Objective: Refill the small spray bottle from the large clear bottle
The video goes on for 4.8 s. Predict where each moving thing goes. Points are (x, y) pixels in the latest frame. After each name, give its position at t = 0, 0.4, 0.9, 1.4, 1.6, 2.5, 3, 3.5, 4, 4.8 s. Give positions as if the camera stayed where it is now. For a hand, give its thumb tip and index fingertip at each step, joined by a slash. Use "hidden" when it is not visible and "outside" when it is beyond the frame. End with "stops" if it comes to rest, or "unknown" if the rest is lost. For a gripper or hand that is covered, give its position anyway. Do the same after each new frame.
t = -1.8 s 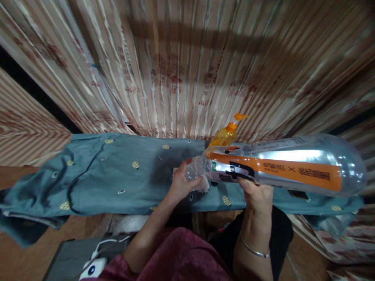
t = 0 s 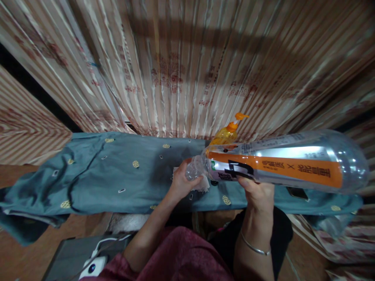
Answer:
large clear bottle with orange label: (282, 162) (283, 161) (284, 163) (282, 162) (282, 161) (282, 162) (281, 162) (278, 161) (272, 161) (269, 159)
left hand: (200, 177)/(195, 161) (200, 177)/(195, 161) (200, 177)/(195, 161) (201, 177)/(195, 161) (201, 177)/(195, 161) (200, 177)/(195, 160) (200, 177)/(195, 161) (200, 176)/(193, 157) (200, 175)/(188, 153) (199, 174)/(187, 150)
right hand: (235, 176)/(241, 161) (235, 176)/(240, 162) (240, 174)/(244, 161) (239, 174)/(247, 157) (239, 173)/(247, 156) (238, 175)/(242, 163) (237, 175)/(239, 166) (233, 175)/(234, 166) (233, 175)/(239, 162) (232, 174)/(239, 160)

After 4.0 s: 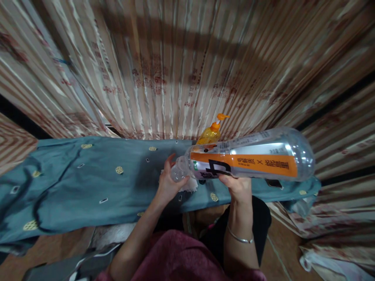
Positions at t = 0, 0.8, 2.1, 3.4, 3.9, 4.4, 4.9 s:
large clear bottle with orange label: (249, 158) (246, 157) (255, 157) (257, 155) (256, 155) (252, 158) (242, 165)
right hand: (217, 174)/(221, 161) (215, 173)/(221, 159) (220, 173)/(225, 158) (217, 175)/(221, 162) (215, 175)/(220, 162) (224, 173)/(230, 157) (227, 171)/(229, 157)

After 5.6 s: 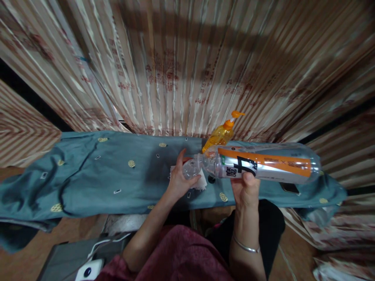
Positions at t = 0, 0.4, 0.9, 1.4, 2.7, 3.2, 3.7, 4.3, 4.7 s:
large clear bottle with orange label: (261, 163) (269, 160) (273, 157) (254, 162) (181, 227) (166, 227) (138, 199) (146, 175) (149, 178)
white bottle cap: hidden hidden hidden hidden (217, 170) (217, 170) (217, 170) (226, 165) (169, 164)
left hand: (198, 175)/(186, 150) (198, 176)/(187, 150) (198, 176)/(186, 150) (198, 176)/(184, 149) (183, 230)/(171, 199) (175, 226)/(164, 205) (154, 200)/(135, 181) (158, 183)/(138, 170) (159, 184)/(139, 170)
right hand: (242, 170)/(245, 155) (239, 170)/(248, 150) (240, 170)/(248, 153) (249, 165)/(246, 157) (199, 210)/(180, 217) (196, 225)/(182, 230) (217, 172)/(220, 165) (220, 165)/(220, 164) (169, 174)/(166, 161)

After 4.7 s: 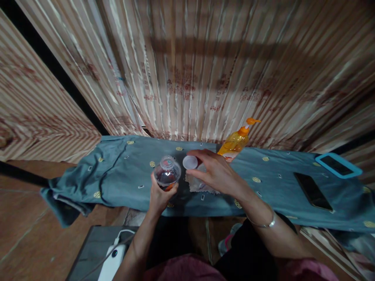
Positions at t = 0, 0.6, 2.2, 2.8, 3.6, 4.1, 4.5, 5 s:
large clear bottle with orange label: (168, 176) (168, 177) (167, 177) (168, 178) (162, 164) (161, 159) stops
white bottle cap: (190, 162) (163, 163) (161, 164) (162, 163) (159, 146) (159, 142) stops
left hand: (177, 182)/(160, 168) (177, 183)/(161, 168) (177, 184)/(161, 167) (178, 183)/(161, 167) (173, 167)/(155, 155) (173, 162)/(152, 147) (174, 164)/(147, 148) (187, 192)/(161, 169)
right hand: (187, 172)/(185, 161) (169, 165)/(164, 164) (160, 172)/(167, 163) (159, 172)/(169, 162) (229, 185)/(227, 183) (232, 194)/(233, 188) (225, 186)/(228, 173) (224, 185)/(224, 178)

